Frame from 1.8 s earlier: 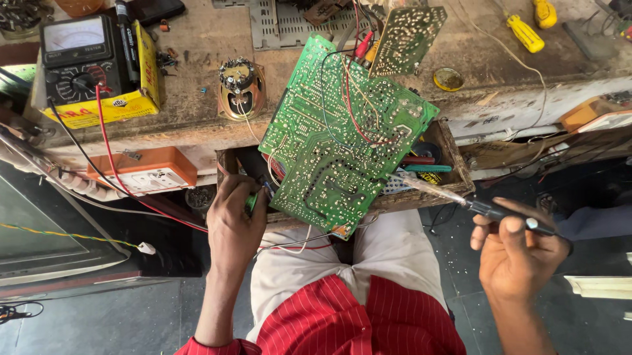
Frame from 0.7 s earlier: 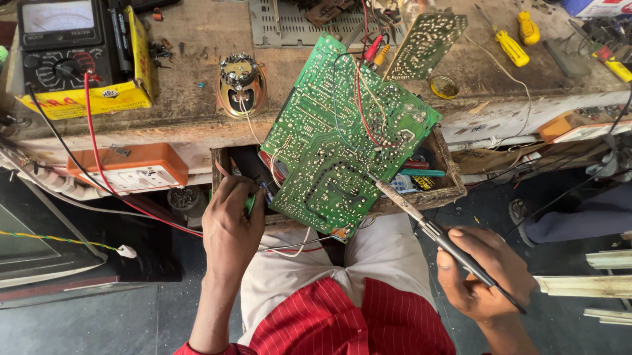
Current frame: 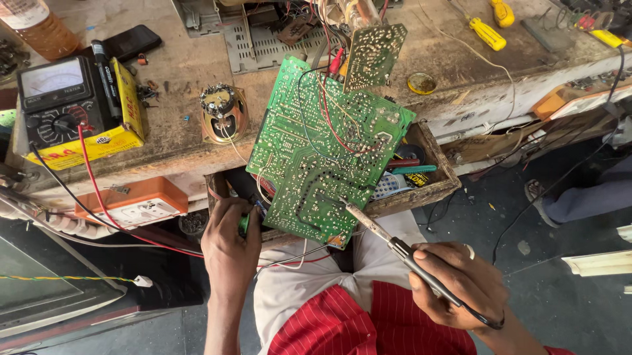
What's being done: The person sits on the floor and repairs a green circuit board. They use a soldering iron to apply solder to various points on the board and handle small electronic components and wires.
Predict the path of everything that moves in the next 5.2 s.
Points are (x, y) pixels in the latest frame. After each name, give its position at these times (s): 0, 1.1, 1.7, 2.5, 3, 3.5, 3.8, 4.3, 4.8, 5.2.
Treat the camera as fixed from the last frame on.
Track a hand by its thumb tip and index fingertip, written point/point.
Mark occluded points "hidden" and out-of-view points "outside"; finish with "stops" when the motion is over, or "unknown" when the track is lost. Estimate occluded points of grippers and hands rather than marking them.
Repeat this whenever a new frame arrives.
black-handled soldering iron: (407, 252) (436, 191) (421, 193) (407, 158) (426, 174) (425, 170) (427, 178) (438, 192) (491, 232) (425, 272)
small blue spool of solder wire: hidden hidden hidden hidden hidden hidden hidden (253, 231) (265, 242) (370, 285)
small green-handled screwdriver: (244, 223) (227, 223) hidden hidden (236, 213) stops
left hand: (253, 211)/(248, 208) (234, 210)/(233, 199) (252, 217)/(248, 201) (246, 218)/(241, 201) (214, 219)/(222, 195) (238, 220)/(246, 214) (248, 228)/(243, 207) (253, 229)/(248, 217) (269, 247)/(266, 223) (370, 270)/(364, 266)
right hand: (414, 270)/(420, 251) (447, 204)/(447, 180) (430, 199)/(430, 174) (401, 175)/(400, 152) (426, 188)/(430, 159) (428, 183)/(435, 160) (434, 188)/(443, 166) (445, 202)/(455, 179) (509, 256)/(523, 234) (386, 334)/(426, 311)

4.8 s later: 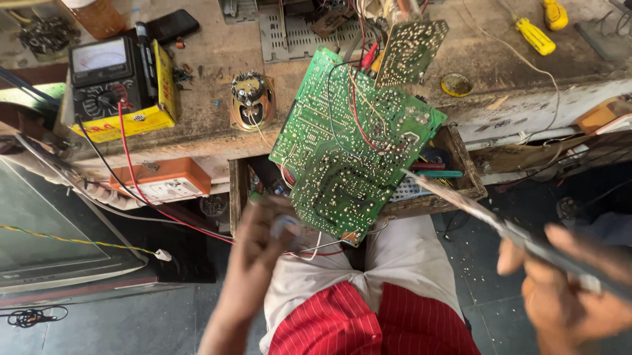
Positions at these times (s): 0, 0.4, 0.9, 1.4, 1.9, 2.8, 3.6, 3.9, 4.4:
black-handled soldering iron: (518, 237) (443, 273) (452, 268) (455, 259) (466, 253) (446, 246) (447, 245) (449, 245) (427, 249)
small blue spool of solder wire: (283, 229) (385, 281) (375, 288) (368, 274) (338, 215) (340, 213) (341, 213) (343, 214) (347, 214)
left hand: (287, 233)/(286, 211) (386, 265)/(380, 261) (416, 291)/(414, 281) (399, 280)/(396, 274) (357, 199)/(354, 194) (357, 193)/(355, 189) (358, 191)/(356, 187) (360, 191)/(357, 187) (364, 191)/(362, 185)
right hand: (536, 264)/(554, 242) (398, 331)/(442, 312) (426, 288)/(454, 288) (426, 279)/(459, 267) (485, 272)/(490, 252) (459, 260)/(466, 240) (461, 260)/(466, 241) (462, 257)/(469, 241) (425, 262)/(449, 244)

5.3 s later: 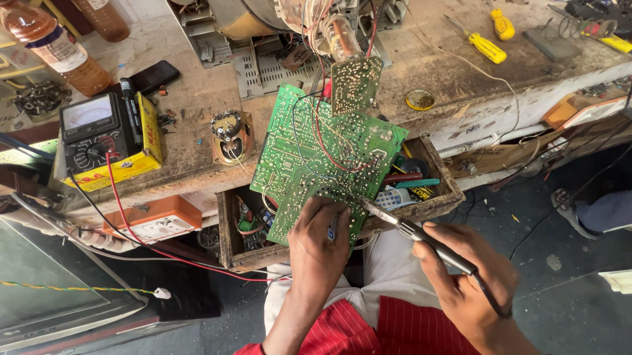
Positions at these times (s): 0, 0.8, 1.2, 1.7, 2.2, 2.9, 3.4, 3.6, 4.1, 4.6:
black-handled soldering iron: (417, 233) (424, 220) (421, 223) (414, 180) (414, 221) (437, 242) (429, 224) (433, 221) (426, 189) (397, 203)
right hand: (418, 245)/(433, 225) (434, 226)/(440, 208) (432, 230)/(437, 213) (426, 181)/(421, 171) (422, 226)/(429, 209) (452, 244)/(463, 229) (446, 222)/(451, 213) (449, 217)/(452, 214) (446, 173)/(448, 185) (400, 205)/(410, 188)

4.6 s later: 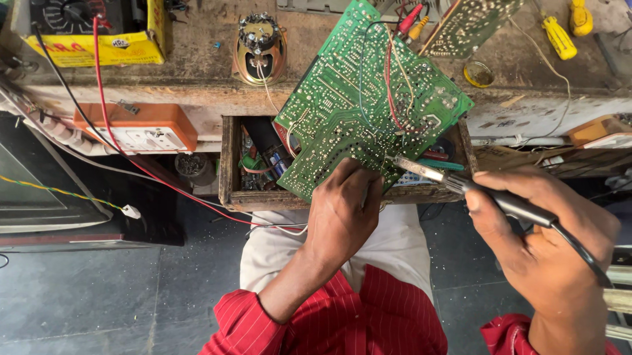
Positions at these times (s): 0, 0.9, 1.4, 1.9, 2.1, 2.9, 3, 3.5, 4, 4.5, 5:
black-handled soldering iron: (466, 187) (470, 194) (496, 186) (492, 179) (491, 171) (501, 179) (496, 183) (490, 178) (482, 194) (469, 214) (475, 233)
small blue spool of solder wire: hidden (360, 199) (231, 179) (253, 194) stops
left hand: (378, 180)/(375, 180) (381, 176)/(377, 173) (247, 154)/(241, 156) (275, 184)/(269, 179) stops
right hand: (470, 191)/(490, 175) (487, 198)/(504, 190) (534, 179)/(517, 193) (537, 166)/(515, 189) (543, 149)/(527, 176) (559, 167)/(529, 185) (547, 169)/(513, 195) (542, 160)/(518, 189) (520, 193)/(505, 196) (494, 223)/(502, 209) (506, 254)/(520, 237)

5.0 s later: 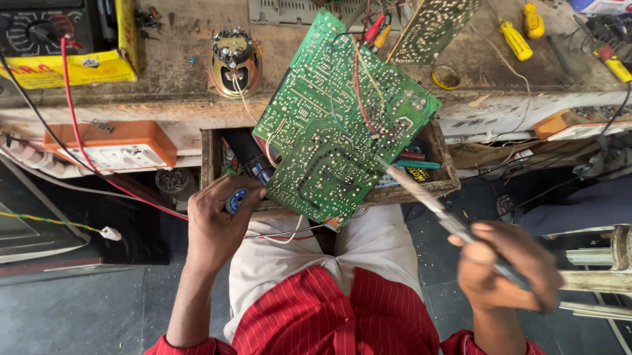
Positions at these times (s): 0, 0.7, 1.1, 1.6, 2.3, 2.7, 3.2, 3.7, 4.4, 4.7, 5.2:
black-handled soldering iron: (452, 224) (545, 119) (521, 89) (413, 248) (400, 244) (400, 244) (392, 245) (449, 254) (434, 226) (427, 226) (473, 198)
right hand: (481, 241)/(493, 224) (582, 123)/(557, 130) (553, 76)/(540, 98) (414, 267)/(433, 259) (396, 268)/(404, 257) (396, 264)/(404, 261) (383, 266)/(387, 262) (454, 276)/(471, 255) (457, 243)/(466, 227) (448, 236)/(461, 233) (525, 191)/(494, 206)

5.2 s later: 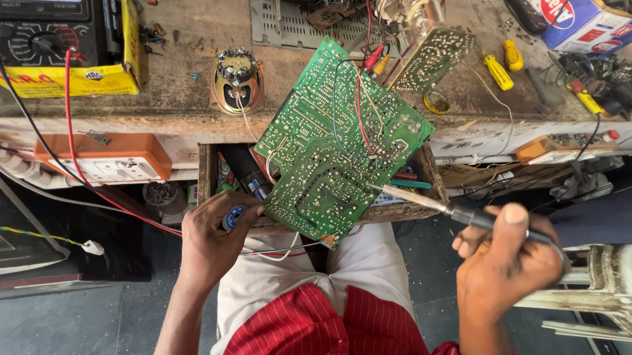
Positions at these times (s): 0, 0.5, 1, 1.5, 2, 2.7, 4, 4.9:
black-handled soldering iron: (464, 216) (453, 196) (452, 204) (425, 244) (409, 244) (406, 247) (408, 244) (468, 241)
left hand: (258, 211)/(254, 202) (257, 209)/(253, 201) (255, 209)/(252, 200) (251, 200)/(246, 196) (250, 199)/(246, 196) (248, 202)/(245, 197) (248, 202)/(244, 197) (255, 185)/(260, 179)
right hand: (513, 211)/(484, 224) (501, 183)/(479, 199) (497, 185)/(473, 203) (453, 251)/(450, 241) (418, 264)/(432, 250) (417, 265)/(426, 254) (425, 262)/(431, 252) (503, 270)/(495, 241)

